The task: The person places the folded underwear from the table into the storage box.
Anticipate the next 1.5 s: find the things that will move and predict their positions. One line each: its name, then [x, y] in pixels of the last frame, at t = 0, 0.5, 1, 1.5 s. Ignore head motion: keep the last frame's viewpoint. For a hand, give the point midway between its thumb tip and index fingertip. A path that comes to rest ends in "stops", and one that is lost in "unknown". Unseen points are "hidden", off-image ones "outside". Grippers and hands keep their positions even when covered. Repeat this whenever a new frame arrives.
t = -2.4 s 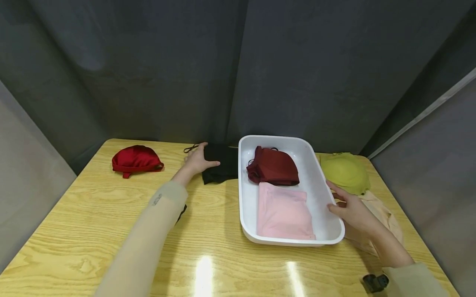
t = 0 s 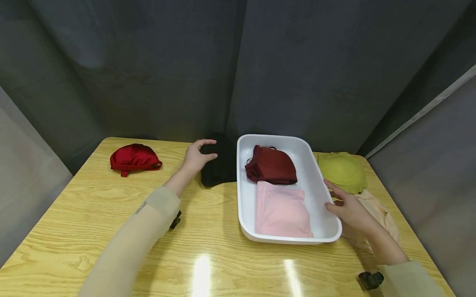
black folded bra: [219, 160] [217, 157] [212, 150] [210, 147]
left hand: [224, 148] [221, 145] [215, 139] [213, 135]

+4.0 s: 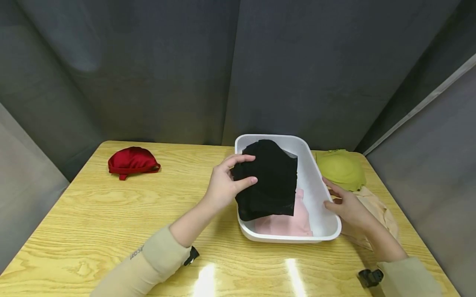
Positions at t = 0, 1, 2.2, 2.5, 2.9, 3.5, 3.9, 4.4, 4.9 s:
black folded bra: [266, 181] [281, 202] [284, 208] stops
left hand: [262, 169] [281, 189] [281, 197] [280, 197] [280, 198] [275, 196] [269, 191] [259, 185] [250, 181]

